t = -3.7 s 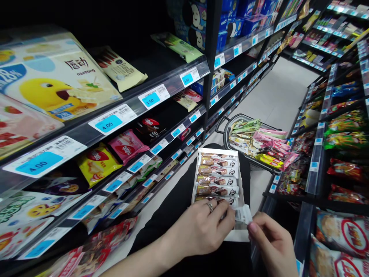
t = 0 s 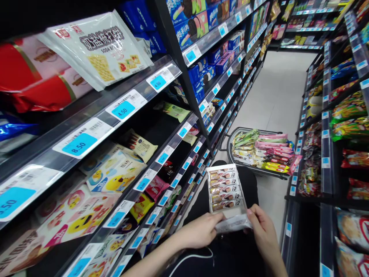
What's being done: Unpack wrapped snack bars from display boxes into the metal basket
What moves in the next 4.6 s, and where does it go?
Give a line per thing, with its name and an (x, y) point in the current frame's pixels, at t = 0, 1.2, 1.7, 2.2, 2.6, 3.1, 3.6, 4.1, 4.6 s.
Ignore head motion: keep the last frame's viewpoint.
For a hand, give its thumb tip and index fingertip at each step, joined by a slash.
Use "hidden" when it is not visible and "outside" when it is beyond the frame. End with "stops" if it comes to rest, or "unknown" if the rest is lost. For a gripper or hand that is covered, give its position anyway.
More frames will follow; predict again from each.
brown and white wrapped snack bar: (233, 224) (234, 211) (252, 191) (247, 159) hidden hidden hidden hidden hidden
brown and white wrapped snack bar: hidden (224, 218) (224, 218) (232, 219) (235, 219) (231, 199) (229, 206) (230, 212) (234, 219)
left hand: (215, 232)/(226, 228) (211, 191)/(211, 208) (225, 203)/(225, 211) (235, 221)/(229, 217) (237, 222)/(233, 217) (235, 209)/(234, 196) (229, 211)/(234, 198) (224, 222)/(232, 209) (221, 221)/(234, 215)
right hand: (248, 208)/(251, 224) (257, 220)/(251, 219) (270, 191)/(270, 195) (250, 158)/(252, 156) (253, 192)/(252, 193) (244, 203)/(243, 194) (242, 209)/(241, 198) (242, 211)/(240, 206) (243, 219)/(238, 220)

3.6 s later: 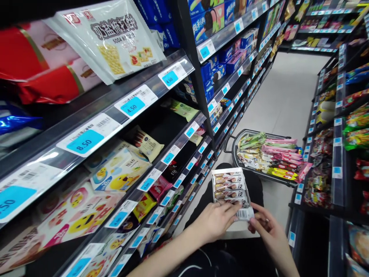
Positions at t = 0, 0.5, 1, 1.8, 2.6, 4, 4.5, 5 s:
brown and white wrapped snack bar: (239, 215) (240, 221) (244, 230) (249, 239) (243, 223) (235, 232) (237, 231) (237, 216)
left hand: (237, 219)/(242, 206) (231, 231)/(240, 217) (228, 229)/(242, 224) (244, 228)/(242, 228) (245, 218)/(241, 221) (222, 239)/(234, 229) (217, 226)/(226, 225) (216, 208)/(218, 220)
right hand: (251, 218)/(250, 205) (251, 221)/(248, 214) (252, 229)/(246, 229) (254, 227)/(251, 235) (252, 225)/(250, 229) (258, 218)/(259, 219) (261, 218)/(263, 216) (263, 221)/(265, 232)

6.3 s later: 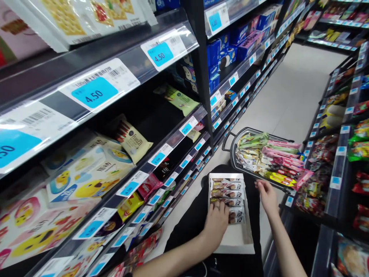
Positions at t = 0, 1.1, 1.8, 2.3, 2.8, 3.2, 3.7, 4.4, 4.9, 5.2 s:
brown and white wrapped snack bar: (230, 219) (248, 236) (254, 241) (248, 250) (249, 259) (249, 264) (245, 274) (247, 259) (242, 249) (241, 254)
left hand: (223, 215)/(226, 207) (244, 254)/(249, 226) unknown
right hand: (257, 179)/(256, 180) (268, 231)/(264, 238) (277, 240)/(265, 229) (265, 247)/(261, 239) (261, 268)/(261, 266) (259, 266)/(260, 266) (267, 273)/outside (250, 253)/(250, 249) (261, 242)/(257, 245) (264, 243)/(260, 247)

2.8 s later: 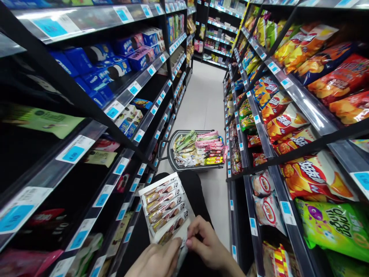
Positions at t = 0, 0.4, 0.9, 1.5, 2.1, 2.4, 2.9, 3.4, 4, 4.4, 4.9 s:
brown and white wrapped snack bar: (180, 245) (175, 248) (168, 260) (175, 246) (177, 242) (176, 248) (175, 243) (173, 221) (187, 166) (182, 164) hidden
brown and white wrapped snack bar: (171, 231) (171, 231) (171, 231) (171, 231) (171, 231) (171, 231) (171, 231) (171, 231) (177, 228) (174, 224) (179, 228)
left hand: (170, 248)/(179, 251) (170, 242)/(172, 255) (174, 235)/(170, 254) (180, 231)/(186, 241) (159, 254)/(173, 238) (156, 267)/(173, 241) (147, 261)/(161, 253) (143, 229)/(145, 248) (169, 239)/(174, 230) (170, 239)/(173, 228) (172, 238)/(180, 217)
right hand: (185, 242)/(188, 240) (183, 242)/(187, 241) (182, 242)/(190, 242) (176, 239)/(176, 235) (189, 222)/(189, 227) (191, 220)/(193, 227) (195, 211)/(195, 218) (194, 210)/(204, 221) (191, 163)/(193, 162) (186, 166)/(187, 164) (193, 210)/(190, 207)

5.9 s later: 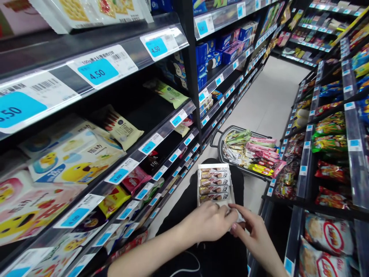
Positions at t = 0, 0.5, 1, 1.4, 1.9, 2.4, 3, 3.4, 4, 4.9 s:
brown and white wrapped snack bar: (233, 213) (232, 211) (226, 212) (221, 228) (226, 212) (230, 209) (227, 218) (225, 218) (227, 230) (234, 230)
left hand: (232, 221)/(230, 214) (226, 213)/(225, 214) (221, 214)/(219, 217) (225, 214)/(221, 216) (223, 207)/(223, 208) (232, 210)/(228, 213) (217, 221)/(218, 223) (205, 230)/(215, 221) (208, 246)/(225, 223) (220, 255)/(225, 244)
right hand: (232, 221)/(228, 206) (236, 212)/(238, 222) (229, 212)/(229, 217) (225, 213)/(227, 201) (224, 215)/(226, 202) (233, 205)/(224, 205) (242, 195)/(234, 200) (242, 194)/(238, 206) (234, 208)/(235, 213) (240, 199)/(239, 207)

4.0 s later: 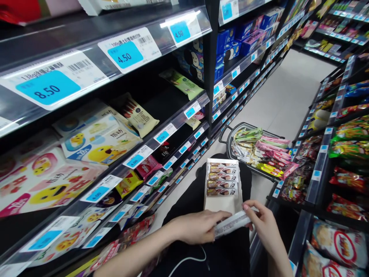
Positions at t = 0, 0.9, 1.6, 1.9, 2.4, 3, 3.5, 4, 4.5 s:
brown and white wrapped snack bar: (234, 223) (242, 224) (237, 226) (229, 201) (236, 209) (236, 206) (239, 204) (247, 156) (240, 154)
left hand: (215, 235)/(233, 216) (228, 245)/(234, 235) (239, 242)/(231, 242) (215, 182)/(215, 188) (220, 190)/(216, 192) (215, 190)/(208, 199) (212, 183)/(207, 196) (220, 212)/(222, 207) (213, 189)/(215, 186)
right hand: (243, 203)/(242, 208) (249, 195)/(247, 202) (234, 200)/(233, 212) (243, 213)/(230, 217) (246, 221)/(239, 223) (254, 216)/(247, 219) (262, 214)/(258, 232) (252, 159)/(254, 162) (240, 161)/(242, 161)

